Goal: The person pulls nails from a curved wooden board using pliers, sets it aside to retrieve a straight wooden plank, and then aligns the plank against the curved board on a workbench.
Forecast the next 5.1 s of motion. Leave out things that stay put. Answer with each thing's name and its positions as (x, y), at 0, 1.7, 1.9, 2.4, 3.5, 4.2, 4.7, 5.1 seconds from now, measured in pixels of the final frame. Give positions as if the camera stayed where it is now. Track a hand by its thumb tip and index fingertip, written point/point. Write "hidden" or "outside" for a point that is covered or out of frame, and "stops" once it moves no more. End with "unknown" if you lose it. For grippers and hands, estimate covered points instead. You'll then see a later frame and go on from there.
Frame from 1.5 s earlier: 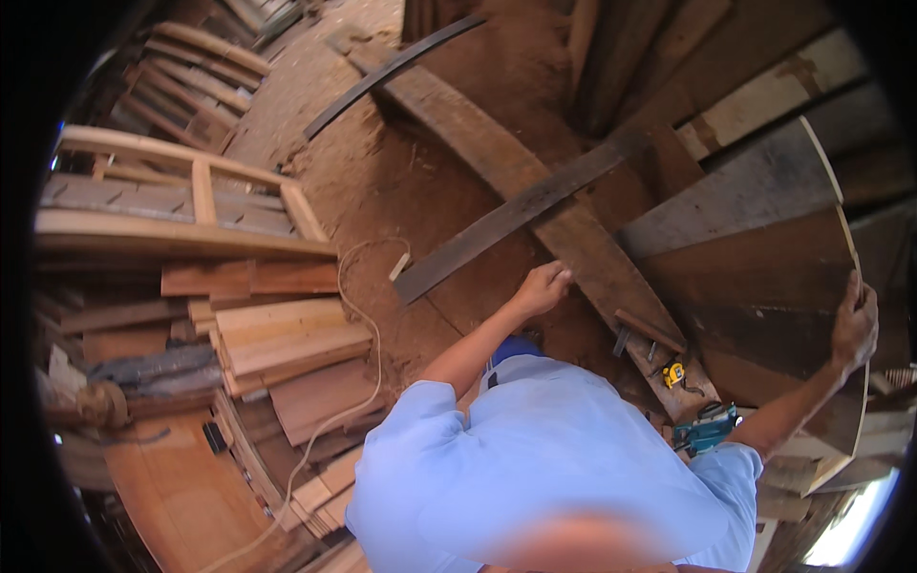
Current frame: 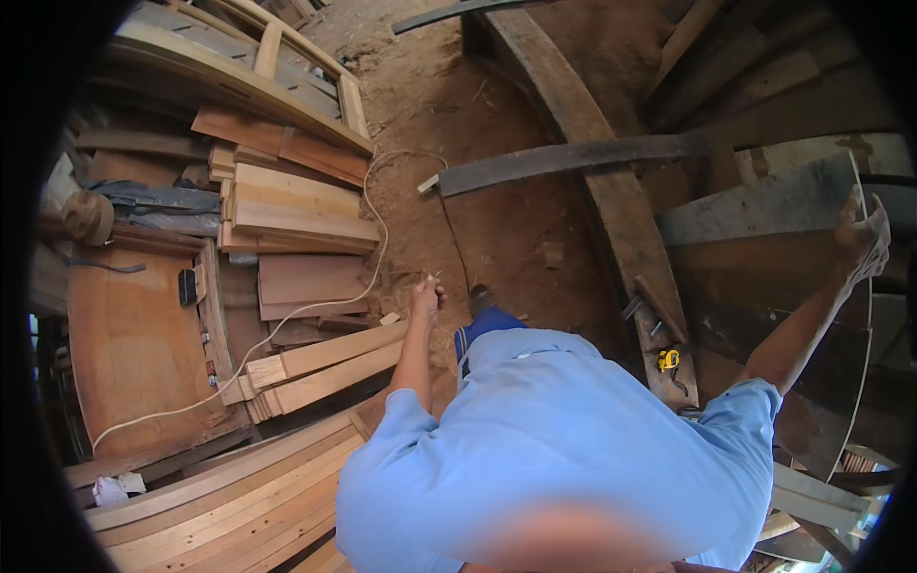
wide panel of glued wooden boards: (774, 308) (775, 262) stops
left hand: (432, 272)/(441, 279) (373, 317)/(379, 319) (351, 299)/(355, 301) (233, 294)/(234, 295) (369, 289)/(371, 290) (411, 273)/(413, 278) (441, 247)/(440, 255) (528, 193)/(522, 167)
right hand: (856, 189)/(877, 200) (551, 311)/(557, 304) (558, 297)/(561, 292) (463, 265)/(467, 267) (432, 246)/(443, 245) (489, 277)/(495, 285) (566, 287)/(571, 287) (630, 296)/(636, 299)

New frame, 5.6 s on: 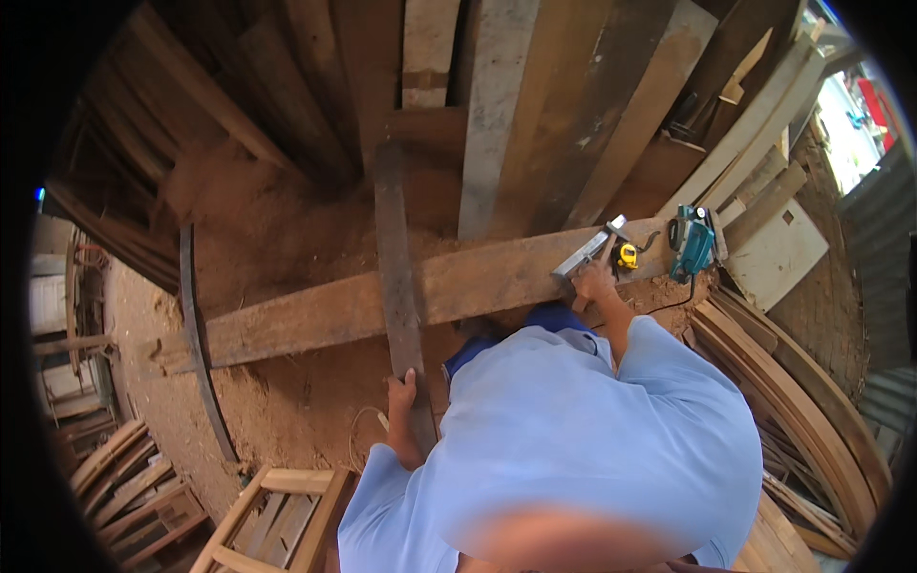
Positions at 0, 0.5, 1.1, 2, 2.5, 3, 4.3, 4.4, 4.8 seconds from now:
wide panel of glued wooden boards: (573, 115) (573, 115) (594, 36) (594, 22) (547, 30) (513, 58) (238, 226) (234, 242) (226, 311)
wooden-handled hammer: (599, 261) (605, 240) stops
long dark wooden slat: (400, 286) (390, 269) (398, 318) stops
left hand: (413, 369)/(394, 373) (388, 304)/(365, 305) (457, 73)/(433, 65) (448, 68)/(444, 76) (353, 121)/(347, 117) (356, 153)/(362, 147) (272, 327)/(265, 301) (271, 331)/(266, 306) (267, 337)/(266, 313)
right hand: (575, 283)/(582, 273) (581, 204)/(587, 203) (677, 75)/(684, 86) (699, 132)/(689, 133) (700, 112)/(686, 115) (664, 149)/(665, 139) outside outside (369, 120)/(381, 60)

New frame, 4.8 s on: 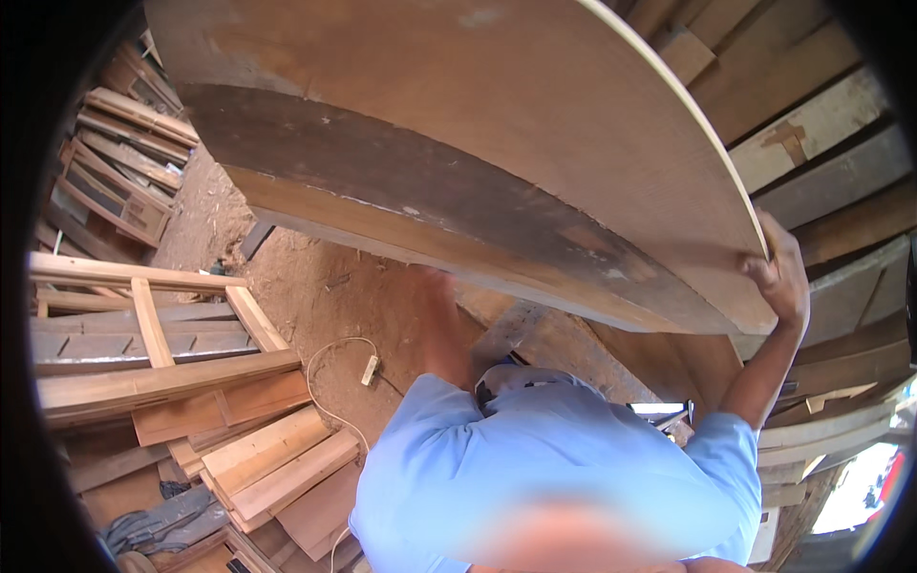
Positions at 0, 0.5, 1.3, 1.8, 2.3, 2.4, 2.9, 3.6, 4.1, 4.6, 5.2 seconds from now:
wide panel of glued wooden boards: (466, 193) (465, 207) (609, 254) (671, 296) (667, 301) (661, 300) (647, 303) (670, 282) (672, 296) (629, 265) (517, 230)
left hand: (405, 230)/(419, 214) (365, 222)/(381, 216) (479, 85)/(469, 92) (671, 176)/(636, 149) (718, 208)/(676, 187) (712, 208)/(669, 191) (686, 199)/(648, 188) (708, 168)/(677, 161) (701, 191)/(673, 186) (760, 242)/(742, 239) (757, 303)/(739, 286)
right hand: (737, 262)/(745, 225) (601, 194)/(646, 192) (606, 203)/(629, 180) (640, 405)/(647, 407) (612, 405)/(612, 407) (636, 387)/(636, 383) (645, 363)/(646, 349) (606, 407)/(608, 406) (711, 354)/(729, 341) (734, 349)/(724, 336) (724, 354)/(733, 343)

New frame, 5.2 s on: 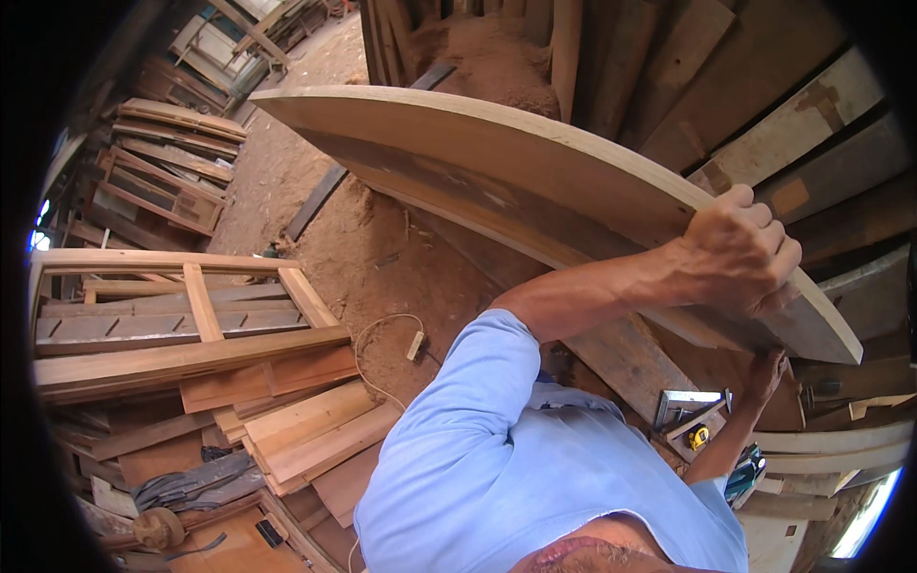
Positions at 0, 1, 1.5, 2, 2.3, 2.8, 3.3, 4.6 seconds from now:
wide panel of glued wooden boards: (545, 201) (703, 311) (689, 318) (659, 302) (655, 302) (635, 279) (638, 279) (710, 309)
long black-handled pliers: (747, 484) (747, 484) (747, 484) (747, 484) (747, 484) (747, 484) (740, 486) (680, 437)
left hand: (786, 283)/(765, 260) (710, 203)/(680, 144) (745, 227)/(707, 172) (705, 198)/(670, 162) (699, 192)/(664, 159) (674, 161)/(644, 139) (679, 158)/(646, 139) (740, 222)/(724, 198)
right hand: (767, 348)/(778, 338) (728, 369)/(733, 357) (689, 438)/(686, 440) (674, 432)/(692, 423) (688, 444)/(699, 438) (732, 489)/(737, 495) (718, 493)/(716, 499) (670, 414)/(660, 419)

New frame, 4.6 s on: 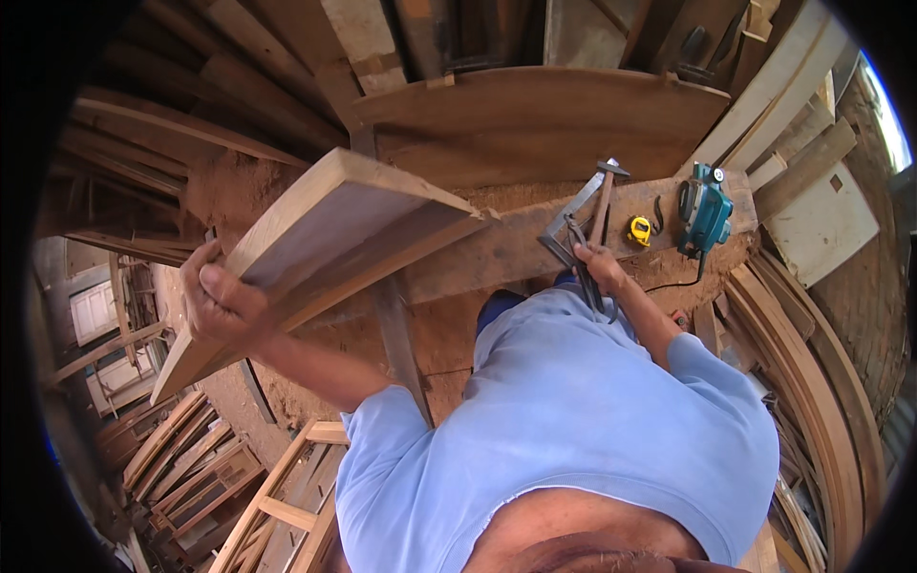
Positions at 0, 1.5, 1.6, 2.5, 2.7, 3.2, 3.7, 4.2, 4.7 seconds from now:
wide panel of glued wooden boards: (322, 258) (354, 306) (354, 306) (347, 281) (345, 282) (335, 281) (330, 283) stops
long black-handled pliers: (585, 264) (533, 213) (533, 213) (517, 226) (516, 237) (533, 227) (542, 209) (543, 208) (535, 203)
left hand: (199, 271)/(210, 241) (228, 385)/(217, 350) (227, 384)/(217, 349) (205, 342)/(200, 310) (204, 337)/(199, 307) (207, 316)/(206, 289) (209, 307)/(207, 280) stops
right hand: (574, 244)/(572, 255) (566, 228)/(547, 234) (566, 228)/(547, 233) (521, 244)/(520, 236) (514, 255)/(512, 246) (546, 245)/(534, 248) (587, 237)/(571, 234) (588, 225)/(579, 229) (576, 223)/(570, 224)

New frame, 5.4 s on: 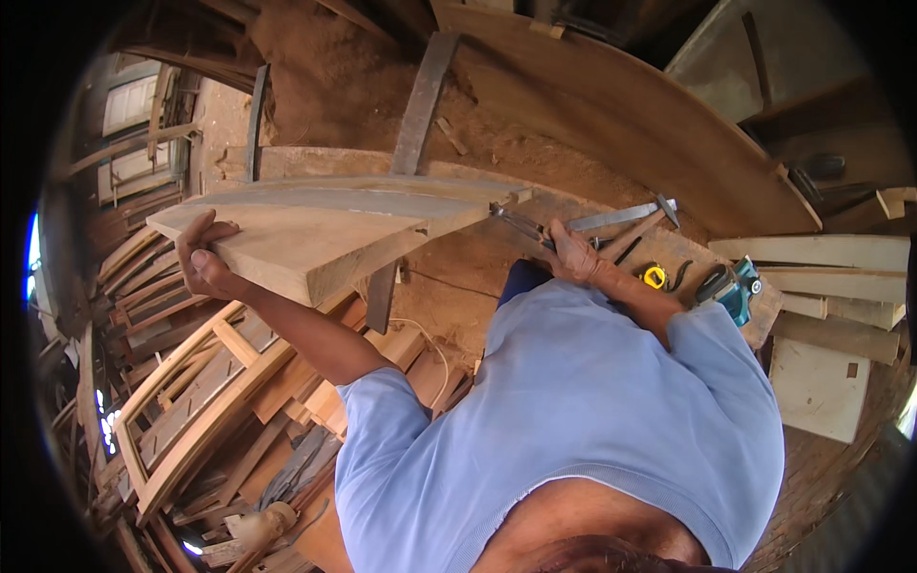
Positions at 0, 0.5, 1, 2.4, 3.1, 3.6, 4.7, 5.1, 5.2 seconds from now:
long black-handled pliers: (533, 229) (544, 225) (528, 229) (540, 216) (575, 252) (558, 231) (560, 214) stops
left hand: (201, 251)/(204, 210) (204, 240)/(210, 201) (202, 257)/(205, 218) (207, 250)/(212, 210) (201, 237)/(208, 196) (199, 229)/(207, 189) (187, 248)/(197, 206) stops
right hand: (546, 248)/(550, 236) (574, 254)/(569, 244) (534, 248)/(544, 235) (547, 235)/(552, 227) (581, 271)/(572, 261) (577, 254)/(565, 245) (575, 223)/(563, 222) (571, 234)/(566, 230) (573, 231)/(567, 227)

